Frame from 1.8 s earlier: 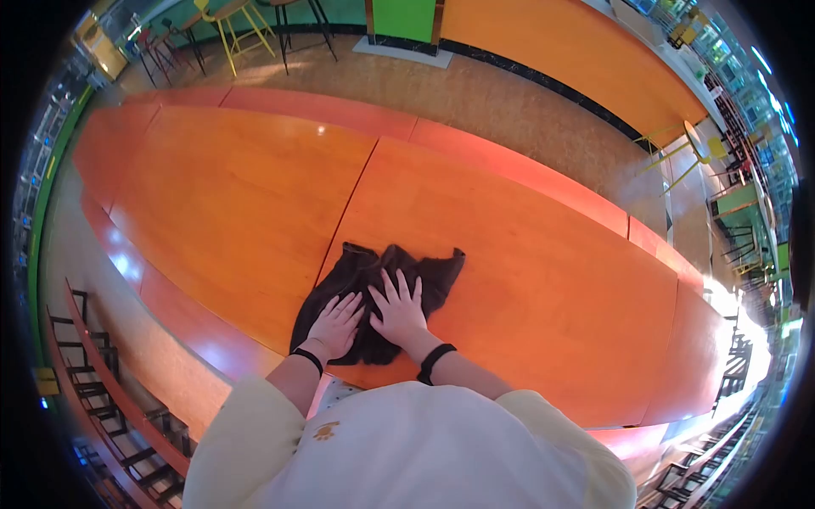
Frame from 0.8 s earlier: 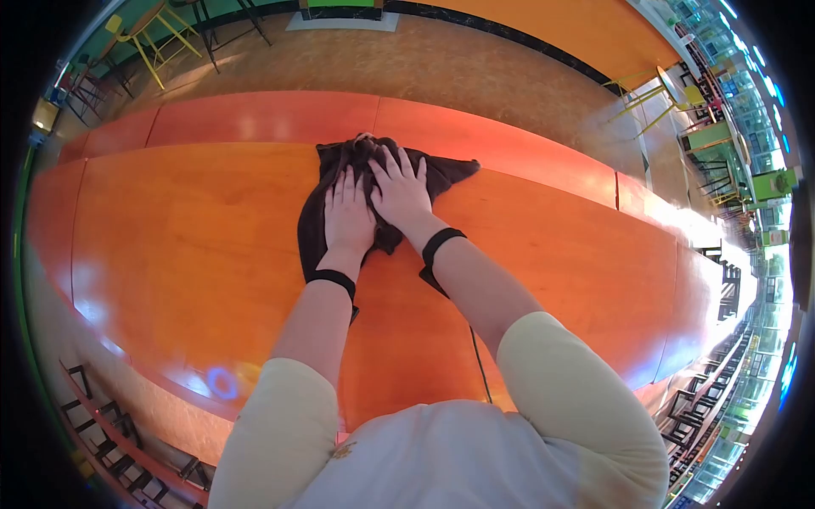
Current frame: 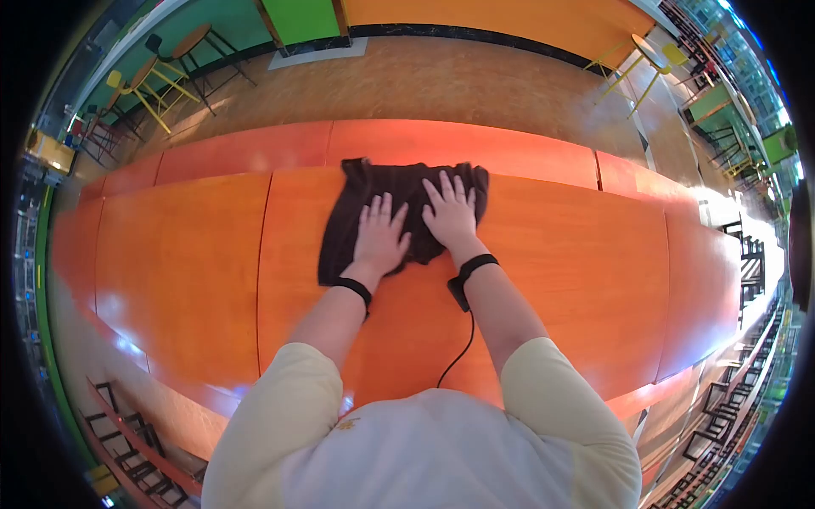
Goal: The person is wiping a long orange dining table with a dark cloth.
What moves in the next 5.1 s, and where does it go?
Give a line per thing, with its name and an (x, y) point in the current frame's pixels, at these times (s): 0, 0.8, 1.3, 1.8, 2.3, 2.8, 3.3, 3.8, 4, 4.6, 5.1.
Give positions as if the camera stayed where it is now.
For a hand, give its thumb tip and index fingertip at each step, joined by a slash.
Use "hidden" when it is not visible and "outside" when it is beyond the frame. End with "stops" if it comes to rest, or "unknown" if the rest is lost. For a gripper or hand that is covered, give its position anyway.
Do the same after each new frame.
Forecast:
dark brown cloth: (407, 214) (330, 381) (299, 332) (362, 384) (534, 380) (436, 345) (428, 228) (422, 202) (428, 204) (477, 346) (477, 375)
left hand: (406, 230)/(403, 200) (322, 419)/(325, 398) (303, 362)/(290, 336) (365, 394)/(352, 368) (517, 407)/(530, 382) (421, 355)/(419, 327) (421, 229)/(417, 201) (413, 194)/(406, 170) (415, 189)/(408, 165) (471, 391)/(469, 372) (469, 409)/(472, 391)
right hand: (422, 203)/(422, 176) (362, 415)/(339, 399) (302, 330)/(290, 304) (383, 406)/(368, 382) (537, 401)/(539, 378) (448, 365)/(442, 334) (435, 234)/(435, 204) (428, 197)/(433, 169) (446, 198)/(445, 171) (497, 359)/(484, 337) (492, 393)/(483, 372)

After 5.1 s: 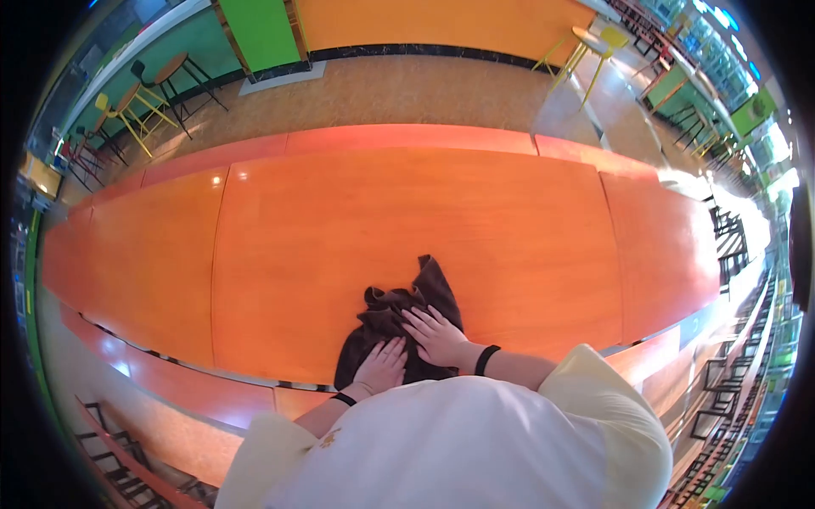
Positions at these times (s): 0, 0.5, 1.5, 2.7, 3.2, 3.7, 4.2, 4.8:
dark brown cloth: (404, 330) (423, 336) (495, 311) (479, 175) (508, 258) (511, 315) (563, 316) (578, 305)
left hand: (403, 369)/(404, 350) (415, 355)/(411, 330) (481, 317)/(478, 294) (467, 172)/(464, 154) (506, 288)/(502, 269) (497, 348)/(503, 334) (545, 349)/(556, 326) (563, 329)/(570, 306)
right hand: (418, 346)/(405, 323) (445, 347)/(438, 323) (510, 322)/(501, 297) (502, 162)/(499, 145) (518, 270)/(515, 248) (520, 344)/(522, 319) (578, 325)/(584, 301) (584, 316)/(593, 291)

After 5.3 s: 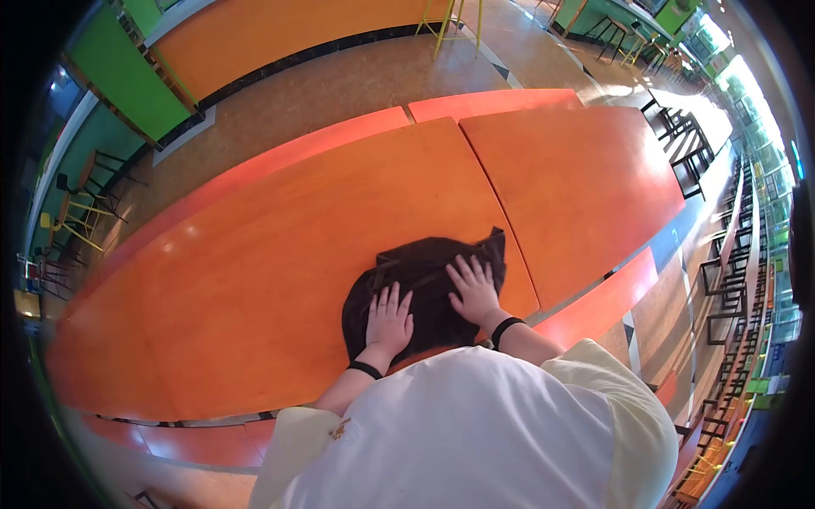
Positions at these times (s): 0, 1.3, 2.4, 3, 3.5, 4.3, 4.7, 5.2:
dark brown cloth: (425, 290) (408, 177) (353, 213) (424, 163) (486, 225) (524, 282) (511, 296) (524, 281)
left hand: (409, 313)/(405, 288) (395, 189)/(383, 168) (338, 220)/(324, 202) (428, 178)/(415, 157) (478, 246)/(477, 221) (519, 317)/(527, 291) (506, 313)/(506, 292) (520, 299)/(518, 279)
right hand: (450, 292)/(450, 262) (415, 161)/(415, 136) (367, 218)/(355, 198) (435, 145)/(435, 122) (506, 256)/(506, 228) (548, 285)/(553, 256) (538, 296)/(533, 274) (555, 280)/(545, 256)

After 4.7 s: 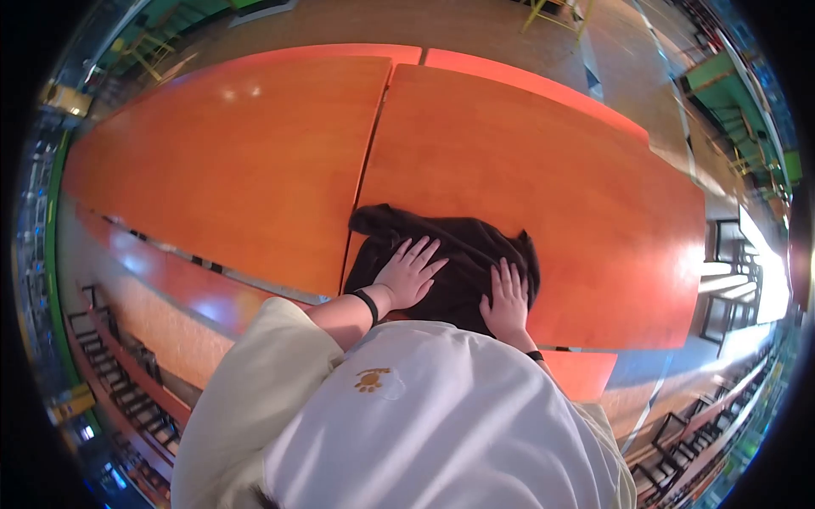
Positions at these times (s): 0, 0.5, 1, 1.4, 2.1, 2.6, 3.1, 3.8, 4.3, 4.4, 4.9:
dark brown cloth: (452, 268) (476, 259) (478, 190) (469, 144) (423, 117) (375, 260) (491, 274) (527, 258) (513, 127) (513, 118) (576, 141)
left hand: (432, 282)/(447, 257) (455, 274)/(468, 249) (447, 191)/(453, 159) (450, 148)/(450, 118) (441, 138)/(425, 103) (364, 307)/(369, 279) (501, 306)/(514, 272) (491, 257)/(489, 222) (484, 112)/(480, 82) (488, 101)/(484, 73) (560, 158)/(563, 130)
right hand: (485, 294)/(495, 263) (515, 289)/(522, 253) (510, 195)/(517, 157) (491, 123)/(509, 94) (422, 140)/(411, 112) (383, 310)/(372, 287) (504, 312)/(504, 283) (543, 296)/(547, 258) (523, 137)/(534, 108) (523, 122)/(533, 96) (580, 133)/(588, 112)

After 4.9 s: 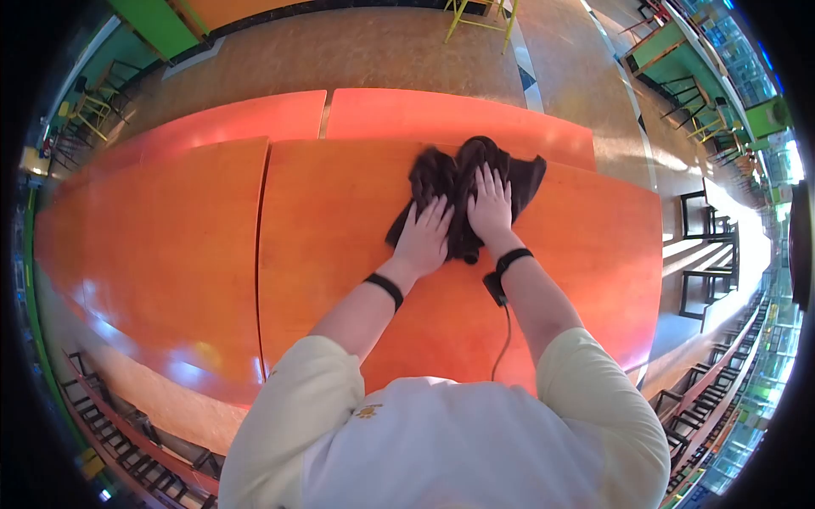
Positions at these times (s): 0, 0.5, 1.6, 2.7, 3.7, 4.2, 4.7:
dark brown cloth: (462, 200) (404, 352) (538, 344) (458, 196) (526, 317) (519, 344) (559, 333)
left hand: (442, 226)/(443, 194) (386, 394)/(389, 371) (518, 372)/(533, 350) (440, 181)/(435, 153) (505, 368)/(513, 344) (501, 382)/(508, 363) (541, 369)/(550, 349)
right hand: (469, 187)/(477, 159) (422, 381)/(405, 363) (546, 370)/(551, 346) (462, 195)/(462, 168) (537, 340)/(532, 315) (528, 372)/(529, 349) (573, 361)/(572, 340)

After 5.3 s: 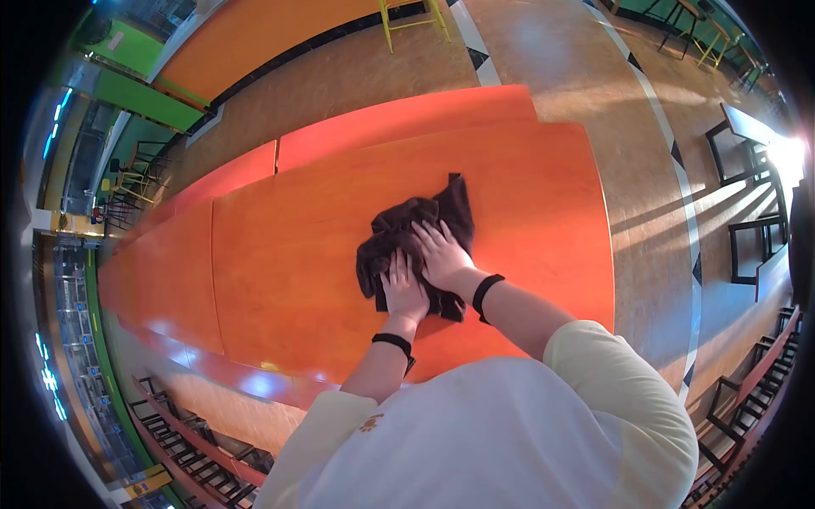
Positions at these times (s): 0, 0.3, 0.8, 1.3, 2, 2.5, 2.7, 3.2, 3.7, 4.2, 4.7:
dark brown cloth: (413, 249) (410, 223) (404, 218) (457, 219) (438, 327) (529, 325) (524, 328) (512, 322) (513, 312) (504, 237) (563, 344)
left hand: (418, 278)/(407, 249) (410, 239)/(401, 216) (403, 222)/(388, 208) (457, 241)/(452, 218) (431, 376)/(435, 354) (503, 378)/(524, 348) (489, 362)/(508, 332) (470, 325)/(487, 294) (487, 328)/(499, 293) (470, 254)/(461, 221) (579, 381)/(557, 368)
right hand: (422, 259)/(417, 230) (413, 223)/(412, 201) (408, 211)/(401, 193) (463, 232)/(461, 210) (459, 368)/(447, 345) (541, 362)/(545, 330) (533, 353)/(549, 316) (507, 352)/(525, 323) (514, 343)/(524, 313) (526, 249)/(518, 217) (600, 367)/(579, 350)

